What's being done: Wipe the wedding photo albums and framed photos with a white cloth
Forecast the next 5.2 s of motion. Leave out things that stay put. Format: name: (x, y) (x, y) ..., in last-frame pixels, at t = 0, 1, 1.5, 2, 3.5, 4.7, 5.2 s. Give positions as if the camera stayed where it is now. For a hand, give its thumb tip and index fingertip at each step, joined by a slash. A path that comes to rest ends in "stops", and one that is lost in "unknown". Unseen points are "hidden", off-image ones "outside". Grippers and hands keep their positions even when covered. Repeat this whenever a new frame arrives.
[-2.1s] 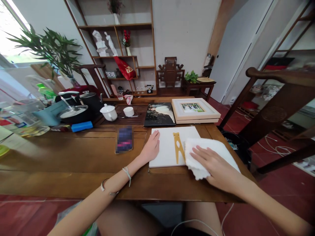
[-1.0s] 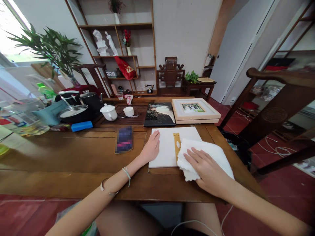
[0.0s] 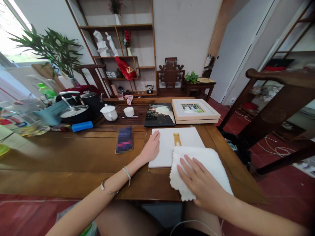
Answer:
white cloth: (199, 172) (184, 133) (193, 166) (185, 139) (178, 162) (162, 127) (192, 129)
right hand: (194, 191)/(176, 167) (179, 140)/(171, 134) (188, 184)/(172, 164) (181, 150)/(170, 138) (161, 167)/(159, 156) (158, 132)/(154, 130) (188, 134)/(181, 130)

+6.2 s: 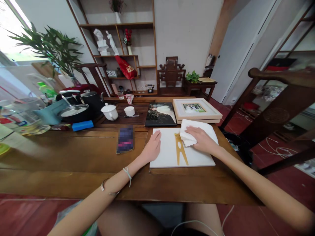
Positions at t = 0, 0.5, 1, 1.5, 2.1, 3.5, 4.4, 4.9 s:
white cloth: (199, 134) (209, 155) (200, 146) (196, 145) (195, 134) (181, 150) (180, 160) (182, 156)
right hand: (194, 142)/(185, 132) (209, 168)/(192, 157) (196, 156)/(185, 144) (193, 157)/(181, 145) (190, 143)/(181, 134) (180, 166)/(168, 153) (167, 168)/(162, 157) (175, 167)/(166, 156)

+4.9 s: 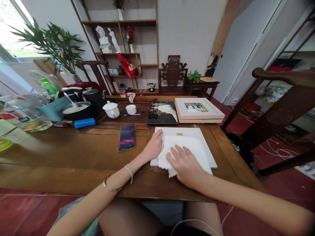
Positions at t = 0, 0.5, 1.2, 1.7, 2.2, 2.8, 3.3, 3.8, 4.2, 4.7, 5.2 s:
white cloth: (184, 155) (181, 140) (180, 132) (165, 124) (184, 128) (199, 154) (190, 131) (190, 160) (196, 134) (216, 168) (205, 133)
right hand: (177, 166)/(168, 154) (175, 150)/(168, 142) (175, 139)/(169, 136) (160, 129)/(156, 126) (179, 131)/(173, 128) (198, 167)/(181, 154) (186, 138)/(176, 132) (191, 174)/(172, 161) (192, 142)/(183, 133) (212, 181)/(191, 168) (201, 141)/(191, 132)

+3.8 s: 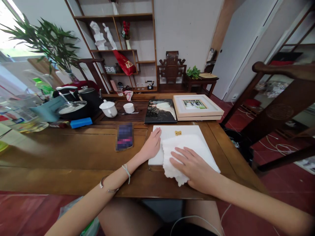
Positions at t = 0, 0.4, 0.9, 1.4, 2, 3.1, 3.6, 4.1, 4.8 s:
white cloth: (188, 158) (194, 132) (214, 166) (203, 131) (221, 181) (200, 137) (202, 134) (205, 145) (197, 128)
right hand: (189, 172)/(170, 160) (191, 140)/(181, 131) (210, 179)/(189, 166) (200, 139)/(189, 130) (216, 196)/(190, 177) (198, 148)/(184, 136) (201, 146)/(186, 132) (207, 159)/(187, 145) (191, 137)/(183, 125)

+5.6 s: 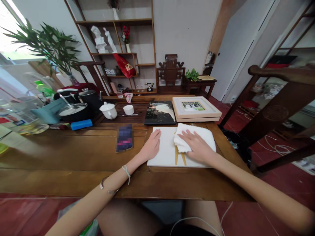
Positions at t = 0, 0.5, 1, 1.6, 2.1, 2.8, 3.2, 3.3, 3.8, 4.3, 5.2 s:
white cloth: (195, 138) (191, 152) (189, 133) (192, 130) (171, 127) (177, 142) (177, 151) (177, 141) (183, 156) (185, 133) (194, 133)
right hand: (189, 151)/(178, 136) (188, 169)/(172, 148) (182, 143)/(174, 130) (185, 136)/(178, 133) (164, 129)/(162, 130) (168, 152)/(164, 141) (170, 165)/(162, 149) (173, 154)/(165, 140) (176, 172)/(164, 153) (173, 140)/(171, 130) (182, 140)/(180, 130)

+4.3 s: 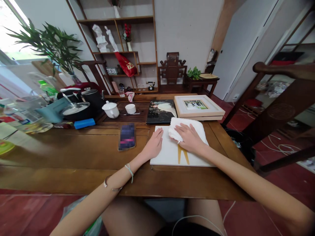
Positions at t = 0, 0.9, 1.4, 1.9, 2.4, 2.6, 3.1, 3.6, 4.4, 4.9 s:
white cloth: (188, 132) (198, 131) (215, 165) (205, 137) (210, 152) (214, 163) (202, 130) (214, 158) (188, 128) (207, 140)
right hand: (176, 139)/(173, 129) (185, 139)/(183, 129) (210, 180)/(191, 160) (199, 148)/(187, 134) (204, 166)/(189, 149) (214, 180)/(190, 159) (196, 140)/(185, 128) (212, 172)/(190, 155) (173, 131)/(177, 133) (197, 145)/(192, 137)

